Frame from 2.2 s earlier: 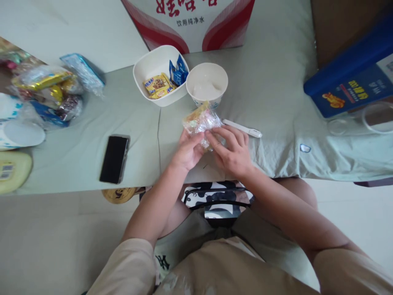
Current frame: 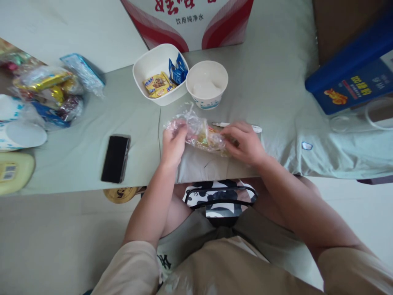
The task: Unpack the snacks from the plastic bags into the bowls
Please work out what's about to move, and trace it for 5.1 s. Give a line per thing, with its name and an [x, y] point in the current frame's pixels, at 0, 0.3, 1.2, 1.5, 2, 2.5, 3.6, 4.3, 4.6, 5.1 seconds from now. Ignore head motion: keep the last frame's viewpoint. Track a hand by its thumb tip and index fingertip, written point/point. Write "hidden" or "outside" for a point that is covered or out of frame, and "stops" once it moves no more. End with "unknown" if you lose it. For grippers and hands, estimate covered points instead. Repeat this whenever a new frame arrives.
yellow snack packet: [206, 139] [207, 138] [206, 133] [211, 130] [237, 116] [170, 40] [157, 58] stops
clear plastic wrap: [195, 133] [203, 133] [193, 134] [196, 138] [184, 133] [187, 137] hidden [208, 143] [232, 150] [221, 135]
left hand: [188, 121]/[186, 124] [182, 128]/[165, 115] [210, 146]/[201, 156] [206, 145]/[205, 147] [171, 124]/[172, 132] [194, 130]/[185, 142] unknown
right hand: [225, 140]/[218, 134] [249, 121]/[245, 111] [225, 145]/[212, 146] [213, 146]/[215, 131] [237, 133]/[237, 116] [178, 59]/[161, 30] [199, 105]/[199, 79] [245, 131]/[242, 135] [251, 122]/[252, 126] [257, 116]/[257, 102]

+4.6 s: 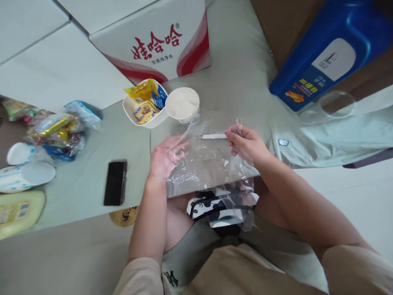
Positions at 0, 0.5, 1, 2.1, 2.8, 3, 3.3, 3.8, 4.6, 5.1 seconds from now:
clear plastic wrap: [212, 160] [202, 147] [206, 145] [202, 153] [210, 178] [211, 187] [211, 192] [209, 145] [213, 163] [208, 151]
left hand: [172, 143]/[181, 141] [176, 139]/[176, 145] [171, 140]/[169, 146] [165, 151]/[164, 146] [176, 148]/[174, 155] [195, 152]/[192, 157] [185, 138]/[199, 143] [208, 152]/[206, 148] [198, 141]/[196, 149] [195, 145]/[189, 132]
right hand: [221, 133]/[227, 136] [227, 126]/[229, 113] [235, 128]/[240, 107] [243, 135]/[241, 136] [255, 147]/[245, 154] [229, 165]/[222, 157] [214, 186]/[220, 185] [216, 144]/[217, 141] [223, 151]/[224, 155] [220, 143]/[225, 118]

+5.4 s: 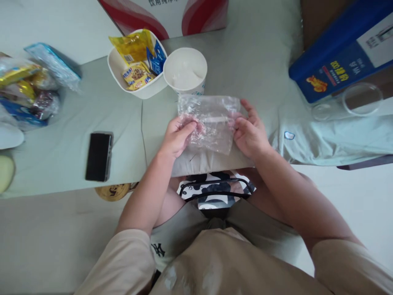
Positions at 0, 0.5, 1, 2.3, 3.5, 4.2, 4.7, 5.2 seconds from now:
clear plastic wrap: [209, 122] [209, 120] [212, 128] [209, 122] [210, 143] [214, 134] [182, 115] [192, 65]
left hand: [201, 124]/[197, 123] [200, 123]/[197, 122] [200, 123]/[195, 122] [205, 127]/[198, 118] [209, 142]/[201, 146] [218, 141]/[216, 128] [182, 117]/[167, 117] [182, 73]/[180, 63]
right hand: [230, 120]/[235, 103] [220, 128]/[219, 117] [222, 125]/[220, 126] [221, 133]/[226, 133] [213, 137]/[213, 132] [220, 127]/[224, 135] [217, 128]/[219, 141] [216, 125]/[215, 139]

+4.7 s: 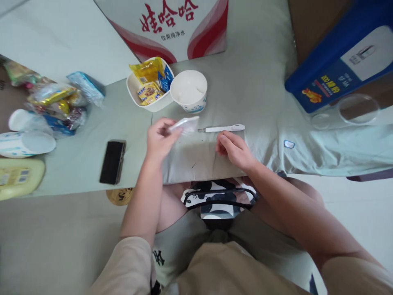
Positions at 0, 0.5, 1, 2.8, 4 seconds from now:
clear plastic wrap: [185, 125] [195, 83] [197, 96] [192, 96] [192, 96]
clear plastic wrap: [76, 118] [76, 118] [76, 118] hidden [168, 120]
brown cocoa snack packets: [75, 119] [75, 119] [75, 119] hidden [167, 121]
left hand: [185, 127]/[173, 127] [187, 90]/[185, 82] [200, 85]/[194, 88] unknown
right hand: [217, 136]/[219, 149] [216, 134]/[215, 146] [216, 132]/[215, 144] [200, 163]/[208, 168] [226, 134]/[226, 135]

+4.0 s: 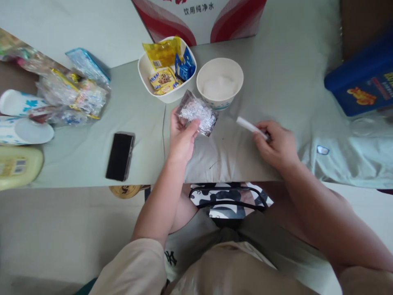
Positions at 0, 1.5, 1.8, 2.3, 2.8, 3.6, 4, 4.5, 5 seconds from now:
white utility knife: [253, 129] [256, 123] [263, 126] stops
clear plastic wrap: [197, 114] [219, 132] [223, 134] [226, 135] [224, 137] [228, 138] [239, 127] [236, 127] [227, 153]
brown cocoa snack packets: [198, 115] [221, 133] [224, 135] [234, 140] [230, 141] [229, 138] [233, 125] [236, 126] [233, 149]
left hand: [200, 120]/[187, 109] [216, 133]/[211, 122] [220, 133]/[218, 125] [208, 118]/[201, 124] [208, 123]/[200, 117] [198, 129]/[199, 128] [190, 128]/[190, 128] [200, 129]/[201, 129] [209, 165]/[212, 167]
right hand: [254, 134]/[251, 134] [257, 129]/[253, 120] [242, 135]/[235, 131] [232, 143]/[225, 132] [236, 141]/[227, 143] [250, 136]/[239, 141] [285, 123]/[272, 122] [254, 132]/[247, 133] [251, 152]/[257, 163]

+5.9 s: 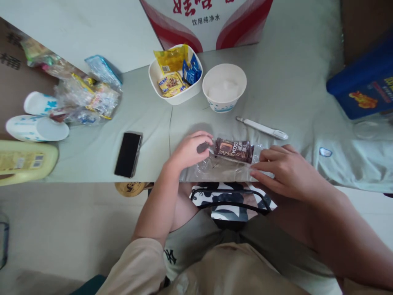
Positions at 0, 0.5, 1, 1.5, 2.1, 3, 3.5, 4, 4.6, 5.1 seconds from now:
clear plastic wrap: [224, 160] [228, 154] [236, 146] [227, 144] [229, 133] [227, 138] [223, 142] [216, 143] [212, 145] [211, 144]
brown cocoa snack packets: [234, 150] [236, 148] [243, 145] [241, 143] [234, 133] [228, 138] [217, 141] stops
left hand: [205, 150]/[213, 147] [209, 140]/[210, 140] [200, 135]/[204, 131] [195, 121]/[197, 118] [181, 127]/[184, 128] [200, 129]/[199, 132] [213, 112]/[209, 124] [197, 106]/[194, 119] [178, 105]/[179, 117] [182, 105]/[183, 117]
right hand: [251, 171]/[256, 175] [264, 155]/[260, 160] [280, 141]/[275, 151] [262, 146]/[261, 130] [279, 140]/[274, 131] [273, 140]/[263, 121] [247, 155]/[236, 154] [241, 166]/[232, 156] [246, 172]/[247, 174] [227, 142]/[236, 127]

